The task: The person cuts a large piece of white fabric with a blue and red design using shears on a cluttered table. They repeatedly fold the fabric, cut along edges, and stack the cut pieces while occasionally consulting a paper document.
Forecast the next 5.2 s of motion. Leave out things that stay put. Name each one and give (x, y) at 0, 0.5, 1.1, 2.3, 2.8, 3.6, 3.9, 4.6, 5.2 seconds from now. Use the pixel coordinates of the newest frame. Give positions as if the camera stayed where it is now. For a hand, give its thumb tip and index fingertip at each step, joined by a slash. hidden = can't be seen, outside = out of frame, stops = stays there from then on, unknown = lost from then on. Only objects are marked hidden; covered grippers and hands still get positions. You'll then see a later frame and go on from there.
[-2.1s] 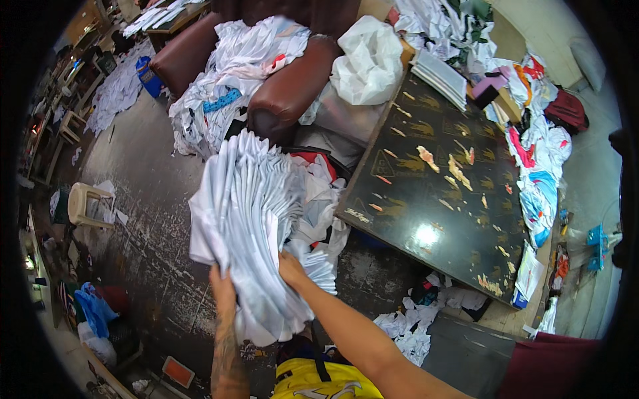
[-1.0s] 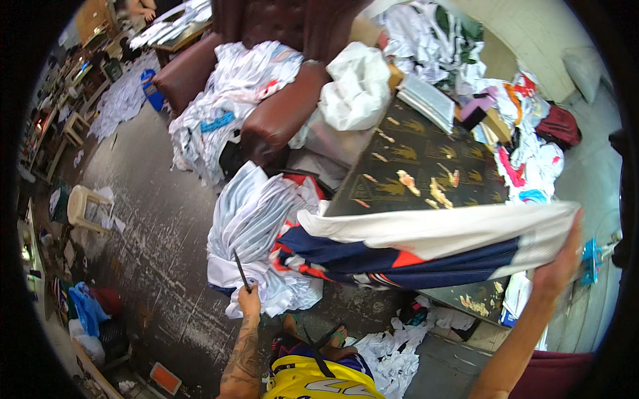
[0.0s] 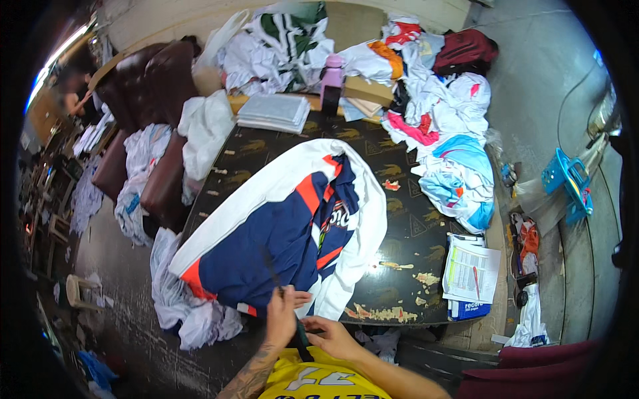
white fabric with navy and red jersey body print: (285, 229) (286, 239) (252, 260) (263, 230) (281, 226) (309, 237) (307, 231) (286, 219) (288, 243)
large black shears: (288, 307) (417, 293) (432, 287) (432, 287) (414, 311) (382, 347) (360, 310) (332, 234) (324, 217)
left hand: (288, 288)/(295, 290) (214, 273)/(197, 258) (165, 237)/(161, 231) (244, 197)/(226, 177) (305, 243)/(288, 215) (343, 318)/(343, 314) (347, 327)/(347, 325) (355, 316)/(358, 303) (373, 347)/(383, 324)
right hand: (305, 334)/(301, 325) (414, 315)/(423, 308) (351, 296)/(355, 291) (326, 304)/(338, 280) (421, 312)/(442, 303) (391, 370)/(391, 362) (357, 336)/(365, 344) (326, 250)/(342, 270) (319, 232)/(335, 248)

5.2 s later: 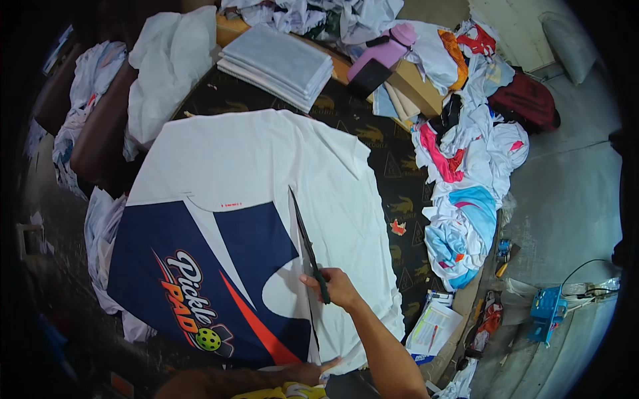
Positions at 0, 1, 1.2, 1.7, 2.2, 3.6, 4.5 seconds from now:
white fabric with navy and red jersey body print: (250, 249) (226, 296) (228, 284) (279, 254) (271, 253) (307, 242) (374, 268)
large black shears: (310, 254) (363, 342) outside (402, 338) hidden hidden (407, 357)
red pen: (432, 337) (432, 337) (432, 337) (432, 337) (432, 337) (432, 337) (412, 361)
plain white fabric offcut: (349, 239) (360, 317) (365, 397) hidden hidden hidden hidden
left hand: (327, 381)/(339, 357) (258, 346)/(248, 318) (286, 333)/(272, 289) (230, 245)/(205, 210) (225, 180)/(202, 144) (153, 250)/(129, 231) (403, 334)/(397, 331)
right hand: (301, 274)/(313, 287) (338, 348)/(342, 354) outside (378, 343)/(387, 346) (364, 276)/(383, 256) (324, 329)/(337, 310) (414, 347)/(423, 340)

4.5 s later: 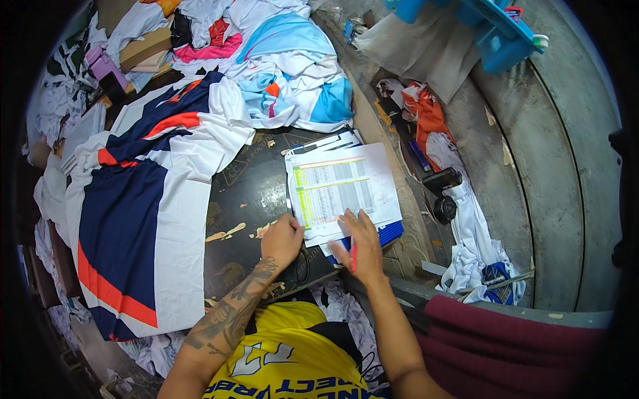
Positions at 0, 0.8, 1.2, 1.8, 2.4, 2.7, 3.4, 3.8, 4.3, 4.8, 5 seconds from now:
white fabric with navy and red jersey body print: (145, 199) (145, 199) (145, 199) (145, 199) (145, 199) (145, 199) (145, 199) (145, 199) (145, 199) (145, 214) (138, 218)
red pen: (353, 255) (413, 234) (343, 262) (386, 277) (352, 261) (364, 253) (356, 220) (350, 214) (371, 204) (368, 211) (368, 211)
paper form with black bars: hidden (337, 209) (208, 192) (341, 209) (329, 205) (335, 206) (334, 200) (337, 202) (332, 218) stops
paper with green highlighted table: (342, 192) (396, 158) (340, 194) (381, 198) stops
left hand: (309, 227)/(300, 228) (294, 193)/(286, 183) (166, 191)/(170, 178) (308, 181)/(307, 173) (333, 250)/(336, 223) (335, 256)/(337, 227) (334, 256)/(333, 232) (335, 254)/(333, 232) (249, 249)/(239, 226) (130, 336)/(119, 337) (113, 322)/(102, 321)
right hand: (343, 233)/(346, 217) (418, 195)/(419, 190) (334, 248)/(339, 226) (382, 248)/(389, 230) (352, 236)/(353, 221) (362, 229)/(360, 216) (330, 214)/(328, 212) (333, 206)/(333, 206) (364, 221)/(375, 225) (190, 264)/(186, 230) (198, 278)/(195, 248)

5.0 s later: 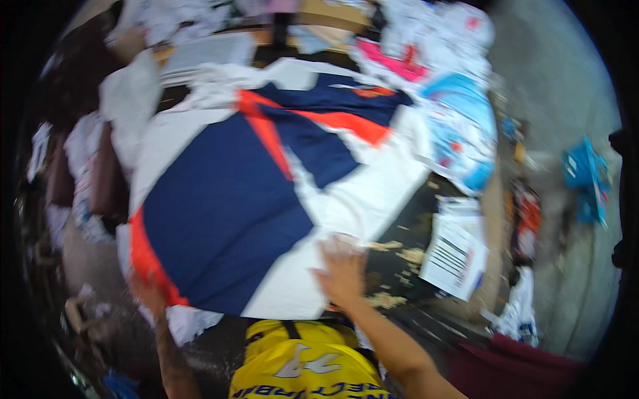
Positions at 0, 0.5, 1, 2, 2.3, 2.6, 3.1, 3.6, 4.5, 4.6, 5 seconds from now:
white fabric with navy and red jersey body print: (265, 185) (256, 180) (280, 177) (257, 212) (247, 213) (246, 216) (241, 200) (229, 186) (184, 176) (194, 173) (233, 172)
large black shears: (411, 283) (411, 283) (411, 283) (356, 337) (320, 327) (314, 324) (274, 305) (225, 275) (159, 219) (160, 223) (144, 233)
white fabric with red and navy sleeve prints: hidden hidden hidden (174, 287) (175, 290) (177, 286) (176, 276) (177, 270) (153, 265) (162, 276) (169, 280)
left hand: (151, 271)/(133, 264) (179, 158)/(161, 137) (176, 197)/(162, 183) (286, 324)/(281, 325) (291, 328)/(283, 337) (293, 329)/(284, 331) (288, 330)/(267, 307) (269, 327)/(264, 313) (148, 229)/(137, 229) (159, 232)/(136, 222) (185, 285)/(176, 269)
right hand: (315, 271)/(326, 242) (304, 247)/(324, 219) (347, 255)/(370, 233) (373, 360)/(376, 343) (333, 355)/(348, 343) (323, 349)/(338, 340) (281, 332)/(304, 327) (233, 302)/(258, 297) (169, 244)/(200, 253) (169, 246)/(198, 252) (157, 245)/(185, 247)

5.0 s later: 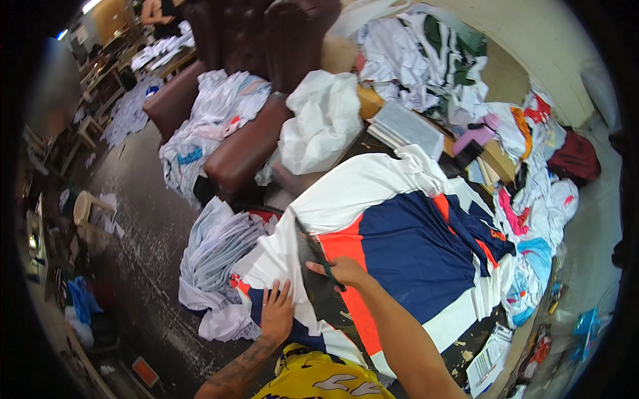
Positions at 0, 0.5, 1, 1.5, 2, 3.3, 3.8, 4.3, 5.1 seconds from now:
white fabric with navy and red jersey body print: (404, 249) (409, 267) (414, 262) (394, 262) (415, 287) (531, 218) stops
large black shears: (321, 257) (382, 375) (410, 353) (466, 360) hidden (459, 367) stops
white fabric with red and navy sleeve prints: (275, 294) (265, 333) (290, 353) hidden hidden (361, 323) outside (483, 277) (381, 291)
left hand: (291, 307)/(290, 289) (296, 358)/(282, 347) (333, 357)/(318, 332) (268, 306)/(269, 296) (421, 349)/(430, 331) (111, 195)/(106, 185) unknown
right hand: (306, 267)/(326, 282) (378, 390)/(385, 382) (396, 372)/(403, 373) (443, 368)/(457, 364) (482, 295)/(493, 277) (518, 258)/(516, 256) outside/(397, 384) (580, 244)/(589, 224) (392, 377)/(410, 359)

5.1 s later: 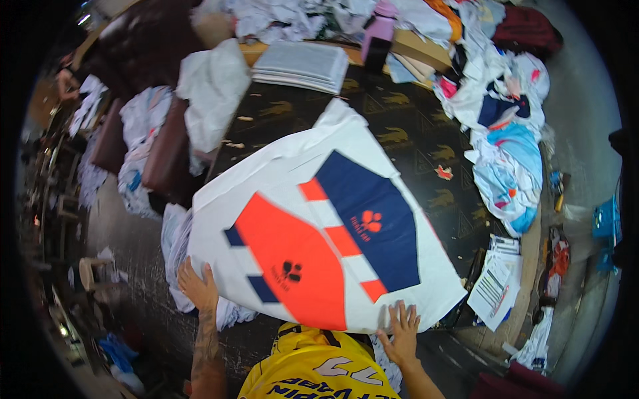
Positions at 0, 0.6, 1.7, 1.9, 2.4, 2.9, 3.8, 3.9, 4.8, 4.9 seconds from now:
large black shears: (464, 294) hidden (403, 348) (394, 333) (374, 312) (343, 270) (267, 165) (259, 156) (495, 293) (495, 288)
white fabric with red and navy sleeve prints: (324, 234) (350, 211) (368, 238) (361, 231) (351, 216) (342, 202) (348, 192) (345, 189) (392, 222) (391, 223)
plain white fabric offcut: hidden hidden hidden hidden hidden hidden (271, 255) (266, 247) (423, 371) (433, 374)
left hand: (210, 261)/(192, 250) (285, 110)/(276, 93) (366, 330)/(365, 325) (369, 330)/(369, 326) (370, 339)/(371, 329) (372, 338)/(375, 328) (381, 315)/(382, 328) (381, 312)/(383, 322) (423, 350)/(432, 330) (393, 307)/(402, 286)
right hand: (376, 328)/(391, 303) (424, 204)/(439, 185) (401, 371)/(403, 348) (395, 358)/(407, 353) (371, 338)/(388, 334) (338, 295)/(361, 300) (263, 186)/(289, 200) (253, 171)/(276, 184) (483, 306)/(489, 306) (482, 303)/(488, 303)

